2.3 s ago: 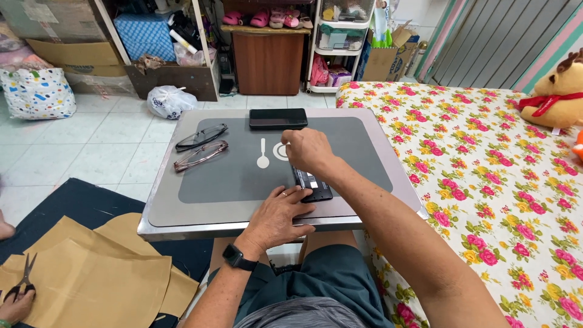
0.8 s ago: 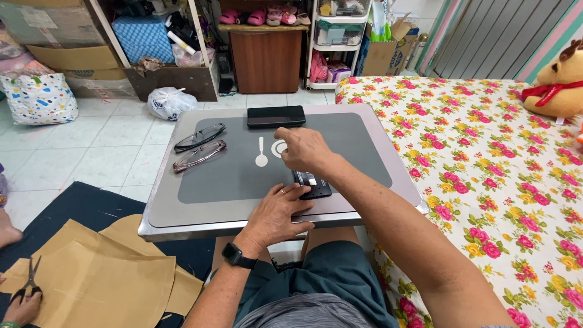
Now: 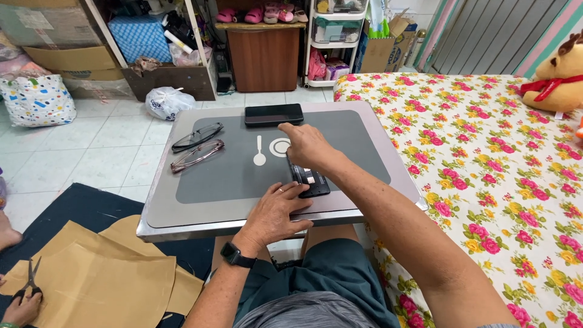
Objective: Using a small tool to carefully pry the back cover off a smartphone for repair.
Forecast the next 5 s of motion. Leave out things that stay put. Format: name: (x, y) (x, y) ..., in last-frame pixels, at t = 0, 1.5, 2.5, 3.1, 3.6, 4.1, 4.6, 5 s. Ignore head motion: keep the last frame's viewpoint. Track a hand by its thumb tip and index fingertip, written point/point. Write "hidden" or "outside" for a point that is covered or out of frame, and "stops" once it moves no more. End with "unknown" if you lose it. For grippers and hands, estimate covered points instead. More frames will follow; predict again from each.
right hand: (293, 148)/(281, 128) (285, 150)/(270, 138) (287, 141)/(278, 134) (287, 144)/(275, 133) (286, 148)/(274, 136) (285, 149)/(273, 136) (288, 145)/(281, 134) (286, 147)/(271, 138)

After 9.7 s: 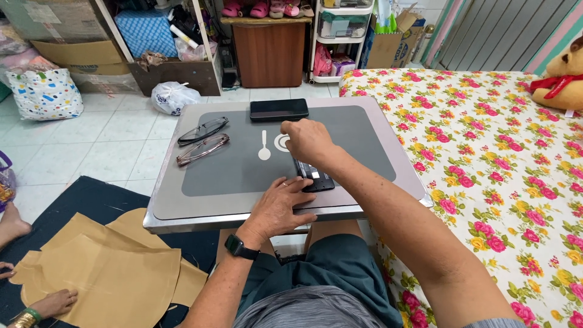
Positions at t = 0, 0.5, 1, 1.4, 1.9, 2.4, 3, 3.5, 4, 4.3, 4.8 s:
small brass-colored screwdriver: (300, 166) (298, 160) (298, 150) (299, 141) (294, 146) (295, 146) (294, 138) (294, 143) hidden hidden hidden
left hand: (318, 218)/(316, 199) (315, 218)/(315, 199) (311, 218)/(313, 199) (271, 192)/(277, 177) (283, 149)/(292, 143) (282, 148)/(292, 143) (283, 151)/(295, 143) (286, 150)/(295, 144) (283, 150)/(294, 145) (285, 148)/(294, 146) (286, 153)/(295, 145)
right hand: (291, 143)/(284, 133) (292, 139)/(290, 130) (299, 134)/(286, 123) (302, 138)/(280, 130) (293, 135)/(285, 136) (301, 141)/(292, 139) (301, 136)/(285, 133) (303, 136)/(287, 135) (292, 135)/(289, 139) (293, 135)/(293, 138) (297, 135)/(283, 138)

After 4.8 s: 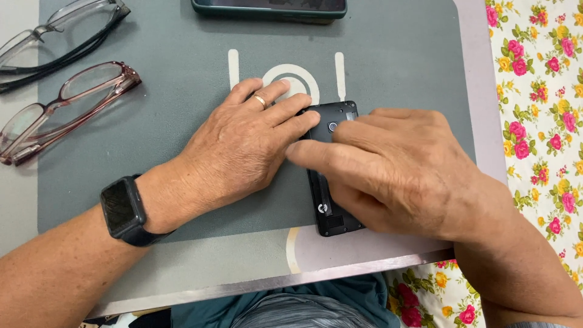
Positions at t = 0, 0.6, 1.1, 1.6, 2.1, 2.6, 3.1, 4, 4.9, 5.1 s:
right hand: (336, 147)/(297, 153) (326, 139)/(305, 137) (319, 140)/(311, 148) (340, 155)/(305, 158) (324, 150)/(317, 163) (332, 154)/(306, 164) (321, 146)/(318, 164) (356, 144)/(314, 145) (341, 150)/(312, 157) (353, 149)/(313, 158)

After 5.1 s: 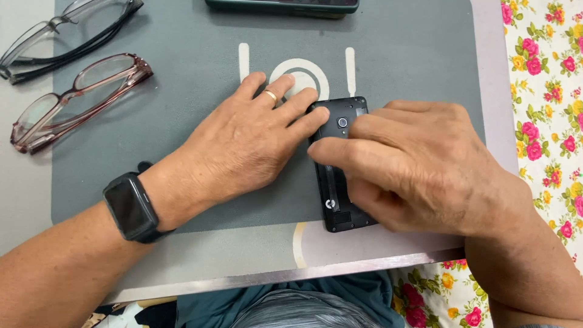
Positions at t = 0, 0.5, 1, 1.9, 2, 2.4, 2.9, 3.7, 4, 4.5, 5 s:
left hand: (291, 120)/(316, 112) (304, 132)/(301, 123) (301, 128)/(297, 122) (295, 128)/(298, 121) (294, 128)/(297, 123) (291, 131)/(296, 121) (292, 124)/(300, 120) (283, 125)/(307, 116) (292, 127)/(312, 116) (288, 135)/(310, 119) (292, 132)/(308, 120)
right hand: (363, 144)/(322, 153) (361, 152)/(315, 157) (341, 129)/(322, 134) (318, 143)/(310, 137) (334, 136)/(306, 141) (333, 168)/(294, 169) (338, 148)/(301, 153) (346, 141)/(323, 167) (348, 148)/(315, 164) (352, 149)/(305, 161) (351, 157)/(317, 153)

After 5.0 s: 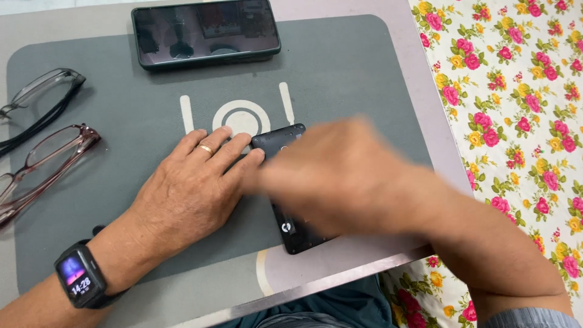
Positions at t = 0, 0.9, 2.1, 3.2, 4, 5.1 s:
small brass-colored screwdriver: hidden (316, 115) (276, 126) (262, 128) hidden (260, 113)
left hand: (240, 167)/(253, 153) (298, 268)/(318, 249) (297, 264)/(308, 250) (296, 265)/(305, 253) (295, 266)/(305, 251) (295, 266)/(300, 251)
right hand: (295, 180)/(262, 183) (341, 83)/(318, 91) (294, 96)/(276, 105) (287, 104)/(260, 111) (249, 100)/(217, 78) (239, 100)/(232, 85)

